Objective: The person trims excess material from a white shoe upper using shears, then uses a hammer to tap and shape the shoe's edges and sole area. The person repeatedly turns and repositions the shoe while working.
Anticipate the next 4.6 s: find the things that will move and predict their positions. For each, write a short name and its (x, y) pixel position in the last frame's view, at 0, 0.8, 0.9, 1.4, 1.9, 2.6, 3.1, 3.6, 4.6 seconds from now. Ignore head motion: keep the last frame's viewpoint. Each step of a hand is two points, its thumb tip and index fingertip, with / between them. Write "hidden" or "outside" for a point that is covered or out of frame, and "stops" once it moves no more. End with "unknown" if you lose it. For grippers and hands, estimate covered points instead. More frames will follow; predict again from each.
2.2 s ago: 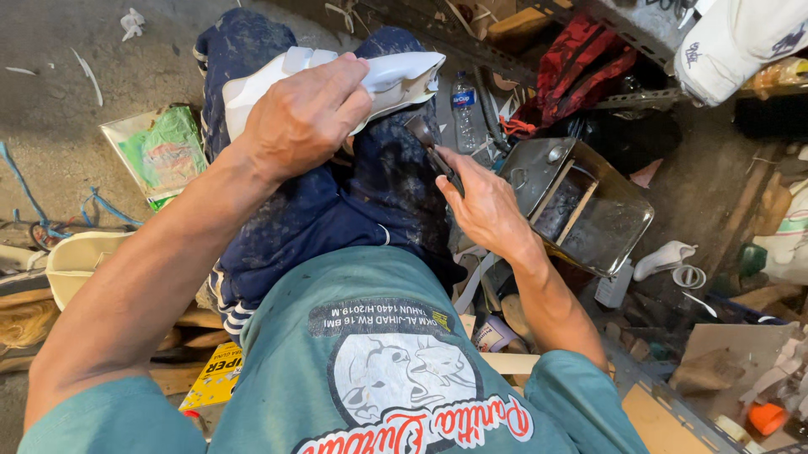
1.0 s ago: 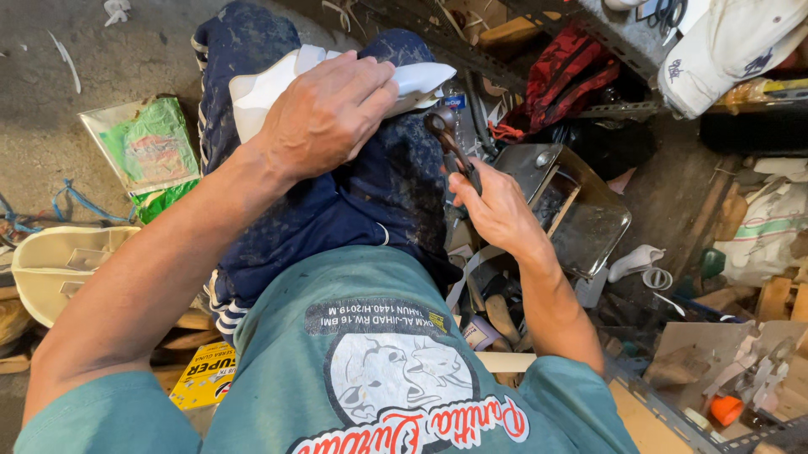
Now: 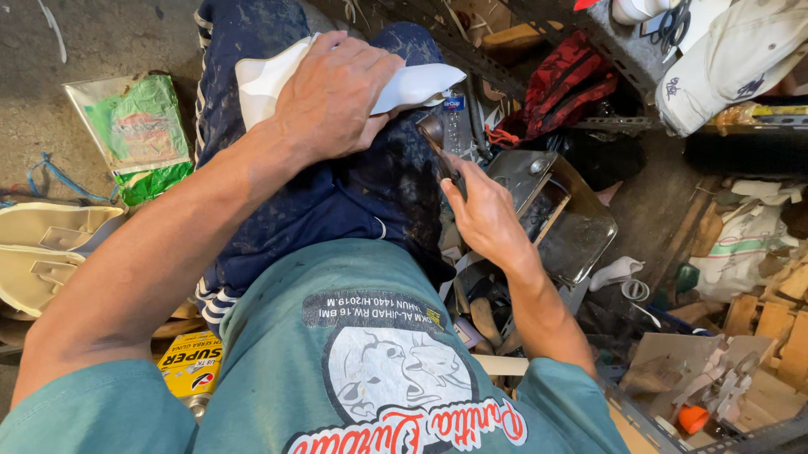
white strap shoe on a last: (343, 83) (339, 79) (339, 72) (340, 99) (337, 114) (357, 69) (352, 71) (359, 72) (353, 102)
metal pincers with black handles: (444, 154) (459, 149) (449, 141) (429, 159) (429, 166) (435, 113) (431, 102) (435, 111) (421, 154)
left hand: (392, 120)/(398, 81) (388, 85)/(377, 66) (386, 77)/(381, 69) (384, 136)/(387, 95) (385, 115)/(390, 91) (389, 110)/(408, 40) (388, 98)/(397, 63) (391, 98)/(397, 57) (383, 124)/(396, 99)
right hand: (448, 189)/(444, 165) (450, 178)/(440, 196) (444, 175)/(430, 173) (430, 193)/(430, 164) (428, 200)/(432, 213) (435, 142)/(431, 158) (433, 134)/(429, 147) (446, 153)/(437, 159) (425, 173)/(428, 181)

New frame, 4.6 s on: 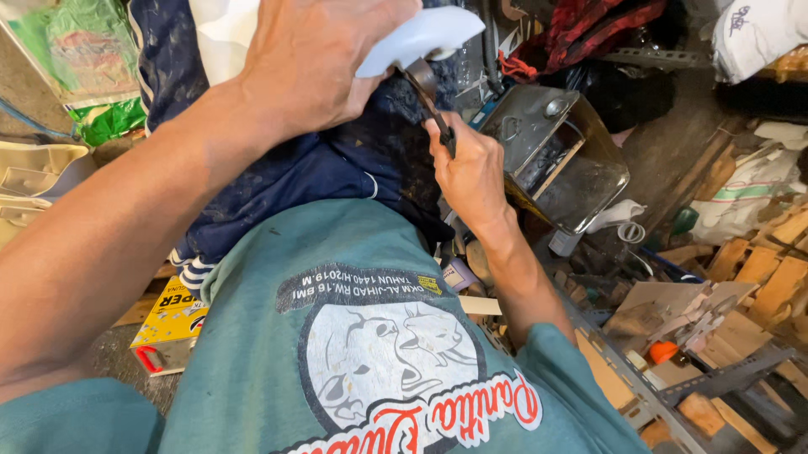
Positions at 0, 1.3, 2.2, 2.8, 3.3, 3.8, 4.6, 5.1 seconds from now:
white strap shoe on a last: (347, 35) (332, 47) (334, 38) (336, 38) (400, 127) (400, 78) outside outside
metal pincers with black handles: (432, 103) (474, 58) (417, 34) (427, 52) (525, 115) (510, 129) (468, 116) (469, 109)
left hand: (386, 68)/(404, 33) (393, 33)/(376, 27) (371, 56)/(410, 15) (372, 55)/(400, 14) (347, 204)/(362, 153) (349, 176)/(350, 115) outside outside
right hand: (436, 130)/(438, 138) (445, 109)/(480, 70) (431, 99)/(452, 50) (436, 113)/(464, 62) (503, 139)/(500, 119) (495, 145)/(481, 136) (452, 133)/(452, 107) (458, 123)/(458, 98)

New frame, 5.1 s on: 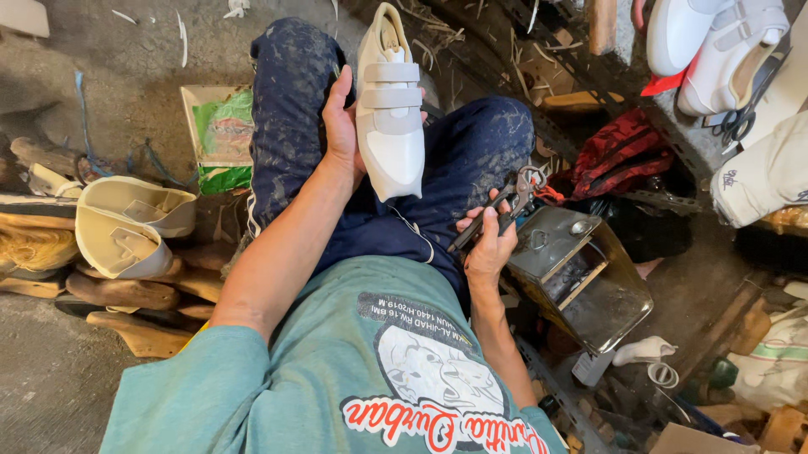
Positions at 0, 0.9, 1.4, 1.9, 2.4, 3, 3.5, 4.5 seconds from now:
white strap shoe on a last: (390, 103) (395, 118) (396, 114) (398, 115) (396, 115) (395, 115) (396, 117) (400, 134)
left hand: (346, 77)/(407, 79) (355, 82)/(412, 76) (363, 82)/(408, 82) (366, 83)/(410, 85) (363, 79)/(414, 77) (359, 82)/(414, 74) (360, 83)/(415, 74) (377, 108)/(423, 100)

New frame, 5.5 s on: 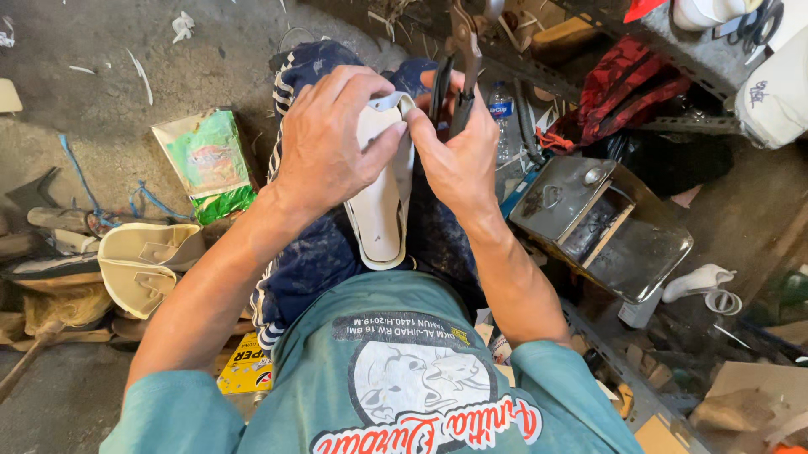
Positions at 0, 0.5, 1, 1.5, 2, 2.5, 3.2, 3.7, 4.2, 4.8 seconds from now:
white strap shoe on a last: (381, 183) (378, 186) (346, 148) (392, 185) (390, 190) (390, 178) (379, 148) (371, 141) (371, 156) (367, 147)
metal pincers with black handles: (462, 63) (450, 75) (429, 216) (421, 280) (421, 274) (426, 273) (403, 237) (391, 221) (386, 238) (374, 218)
left hand: (396, 131)/(386, 98) (375, 123)/(363, 77) (354, 177)/(332, 122) (391, 238)/(386, 201) (390, 245)/(387, 212) (392, 242)/(388, 207) (371, 203)/(358, 169) (362, 192)/(342, 157) (355, 246)/(351, 180) (323, 186)/(324, 144)
right hand: (419, 120)/(429, 90) (410, 130)/(419, 100) (428, 267)/(406, 232) (432, 331)/(388, 306) (428, 313)/(417, 296) (431, 312)/(406, 294) (410, 269)/(398, 247) (397, 244)/(390, 228) (409, 259)/(395, 243) (388, 243)/(375, 216)

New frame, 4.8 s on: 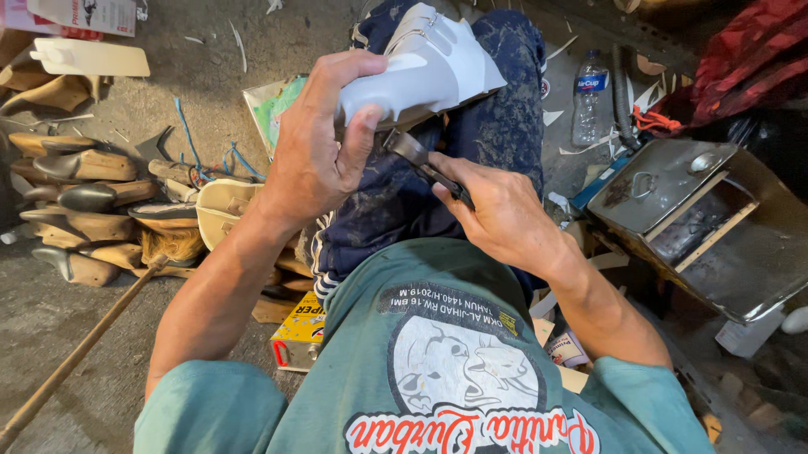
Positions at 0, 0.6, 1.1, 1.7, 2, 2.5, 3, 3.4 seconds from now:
white strap shoe on a last: (423, 73) (436, 65) (442, 83) (424, 78) (429, 98) (432, 88) (430, 84) (429, 100)
metal pincers with black handles: (429, 168) (444, 166) (464, 176) (454, 156) (451, 188) (453, 161) (451, 152) (438, 176)
left hand: (373, 113)/(378, 70) (391, 112)/(397, 70) (403, 142)/(412, 101) (385, 121)/(393, 78) (393, 146)/(400, 102) (397, 130)/(397, 90) (396, 117)/(395, 78) (407, 140)/(405, 101)
right hand: (441, 194)/(431, 166) (476, 203)/(457, 157) (483, 212)/(473, 195) (475, 175)/(471, 161) (473, 211)/(467, 194) (462, 188)/(463, 179) (460, 168)/(462, 158) (456, 197)/(466, 191)

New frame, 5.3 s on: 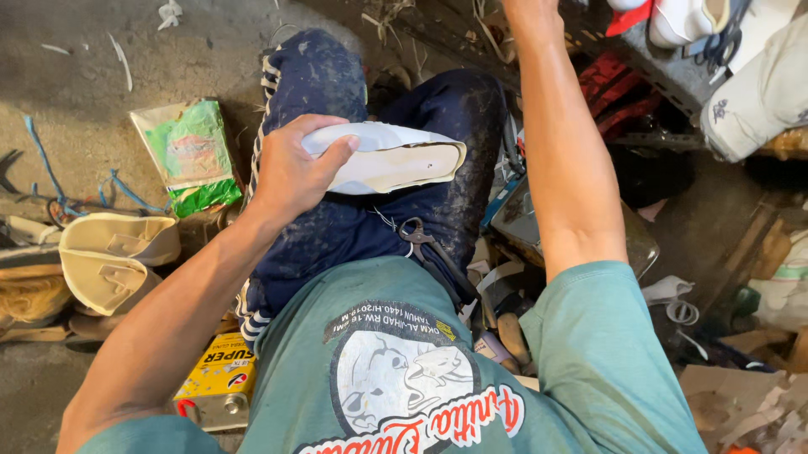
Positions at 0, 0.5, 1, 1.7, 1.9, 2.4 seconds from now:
white strap shoe on a last: (385, 158) (383, 156) (376, 151) (375, 148) (372, 154) (360, 150)
wooden-handled hammer: hidden (471, 148) (422, 179) (397, 159) (409, 169) (446, 168)
left hand: (353, 146)/(347, 127) (357, 174)/(356, 131) (357, 172)/(349, 126) (356, 168)/(348, 118) (352, 174)/(349, 129) (340, 191)/(344, 153)
right hand: outside (457, 172)/(448, 175) (393, 188)/(394, 151) (367, 169)/(381, 170) (396, 186)/(403, 180) (425, 195)/(421, 195)

